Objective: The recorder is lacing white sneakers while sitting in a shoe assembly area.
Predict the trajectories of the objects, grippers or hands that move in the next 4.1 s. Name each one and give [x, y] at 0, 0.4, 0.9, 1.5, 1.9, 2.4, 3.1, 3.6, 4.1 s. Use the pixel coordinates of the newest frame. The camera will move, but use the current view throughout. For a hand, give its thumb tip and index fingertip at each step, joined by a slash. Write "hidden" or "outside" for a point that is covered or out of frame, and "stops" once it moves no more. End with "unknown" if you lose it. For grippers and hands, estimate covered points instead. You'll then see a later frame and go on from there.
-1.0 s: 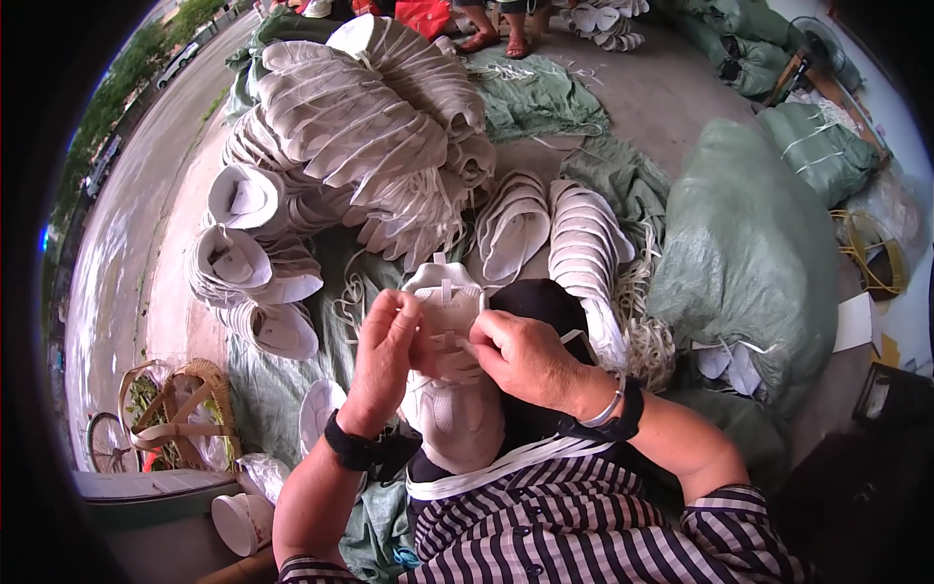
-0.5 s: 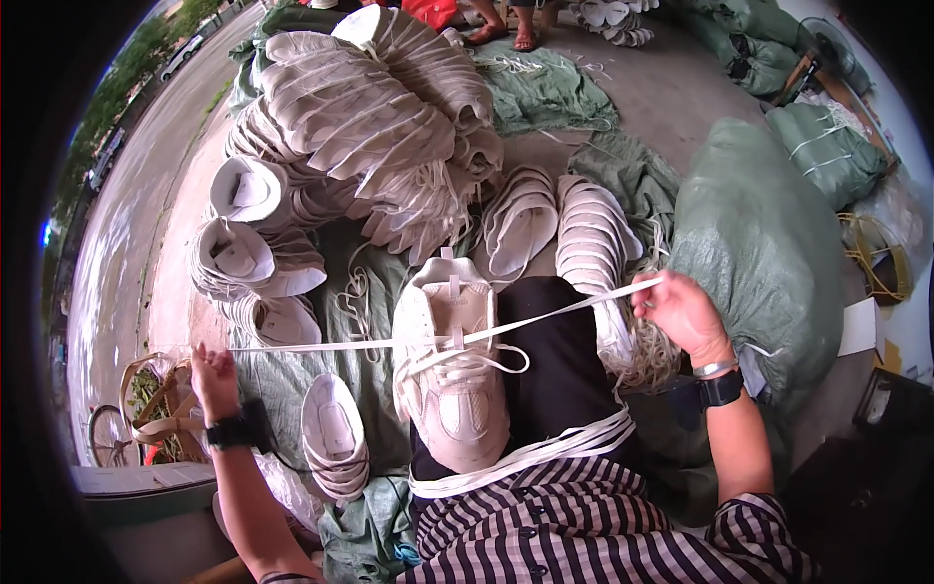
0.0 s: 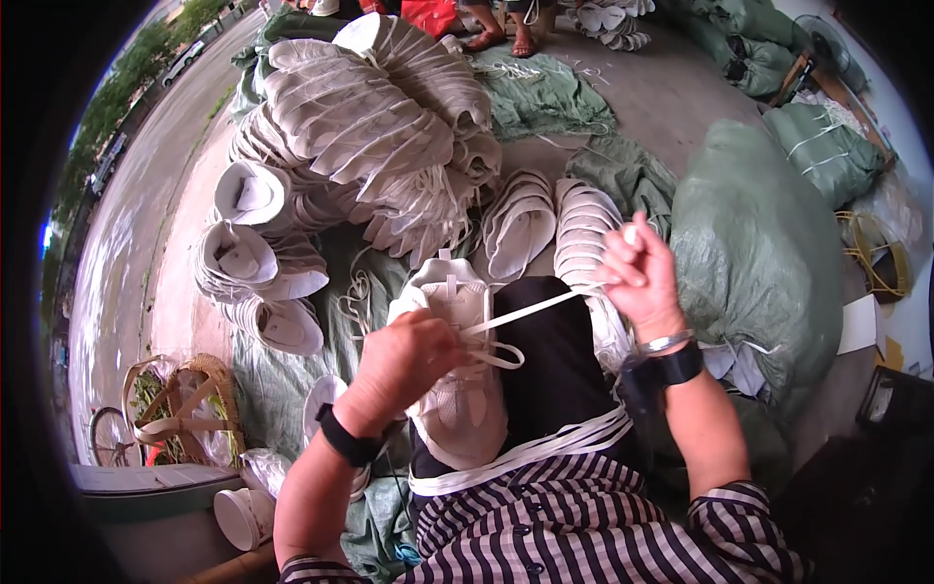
flat white shoelace: [474, 333] [470, 341] [463, 342] stops
left hand: [457, 359]/[448, 346] [443, 359]/[435, 349] [428, 341]/[424, 353] [430, 336]/[416, 357] [416, 341]/[401, 340] [386, 343]/[377, 343] [301, 340]/[297, 341] [336, 345]/[338, 330] [408, 329]/[414, 321]
right hand: [649, 217]/[649, 248] [761, 255]/[757, 264] [546, 306]/[530, 300] [502, 335]/[501, 330] [579, 295]/[570, 296] [514, 356]/[512, 363] [516, 326]/[515, 325] [587, 305]/[576, 300] [509, 329]/[511, 329]

